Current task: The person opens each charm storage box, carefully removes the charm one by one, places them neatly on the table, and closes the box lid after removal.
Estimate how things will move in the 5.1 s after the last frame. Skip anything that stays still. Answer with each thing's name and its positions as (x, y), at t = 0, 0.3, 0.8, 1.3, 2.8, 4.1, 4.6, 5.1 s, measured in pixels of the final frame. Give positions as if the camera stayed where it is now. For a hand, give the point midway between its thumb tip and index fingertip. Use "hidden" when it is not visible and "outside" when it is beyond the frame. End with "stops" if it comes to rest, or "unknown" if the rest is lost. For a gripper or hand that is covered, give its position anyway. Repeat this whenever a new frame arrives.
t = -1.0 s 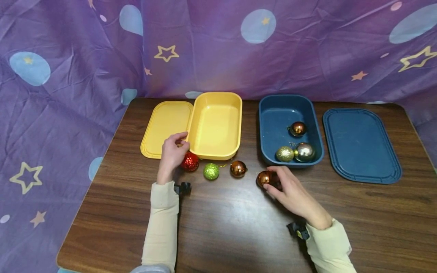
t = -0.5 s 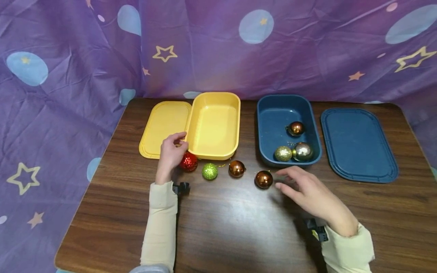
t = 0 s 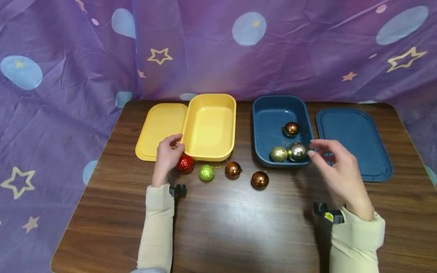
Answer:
gold glitter ball ornament: (279, 154) (279, 154) (279, 154) (279, 154) (281, 154) (280, 142) (280, 142) (284, 151)
left hand: (190, 140) (190, 140) (195, 137) (271, 145) (286, 155) (288, 142) (286, 144) (288, 153)
right hand: (313, 148) (325, 143) (317, 148) (317, 148) (320, 151) stops

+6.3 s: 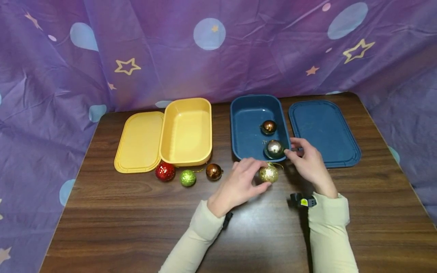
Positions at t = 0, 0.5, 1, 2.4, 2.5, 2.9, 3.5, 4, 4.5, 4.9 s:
left hand: (273, 175) (273, 179) (273, 181) (271, 176) (271, 176) (272, 175) (269, 174) (244, 147) (239, 145) (240, 143)
right hand: (293, 143) (293, 143) (293, 143) (293, 143) (293, 143) (293, 143) (293, 143) (293, 144) (296, 138) (278, 129)

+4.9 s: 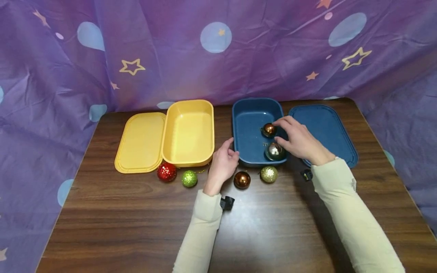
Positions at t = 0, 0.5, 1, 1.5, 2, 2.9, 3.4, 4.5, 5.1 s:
shiny copper ball ornament: (269, 130) (269, 130) (268, 130) (269, 126) (270, 124) (277, 134) (279, 145) (301, 170) (301, 178)
right hand: (279, 131) (271, 129) (272, 131) (271, 128) (273, 126) (281, 137) (286, 148) (305, 171) (306, 179)

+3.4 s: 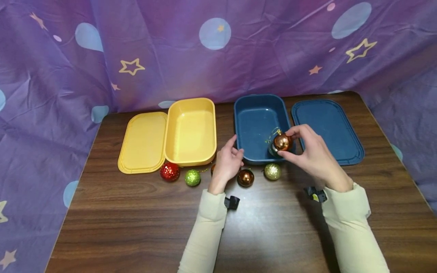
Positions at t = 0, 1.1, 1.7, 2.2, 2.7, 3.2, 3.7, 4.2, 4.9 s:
shiny copper ball ornament: (282, 143) (305, 167) (305, 175) (305, 177) (305, 177) (302, 178) stops
right hand: (289, 145) (309, 168) (310, 176) (308, 176) (308, 175) (306, 175) (305, 175) (305, 174) (301, 147)

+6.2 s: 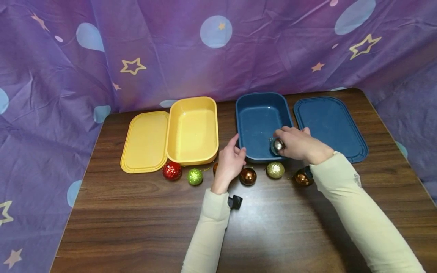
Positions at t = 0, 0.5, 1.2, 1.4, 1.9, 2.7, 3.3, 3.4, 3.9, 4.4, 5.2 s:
shiny silver ball ornament: (279, 146) (279, 146) (282, 140) (281, 139) (282, 138) (300, 142) (326, 151) (333, 154) (344, 164) (343, 176) (342, 185)
right hand: (281, 145) (281, 145) (285, 139) (284, 139) (285, 139) (304, 142) (332, 154) (339, 157) (349, 166) (348, 176) (344, 184)

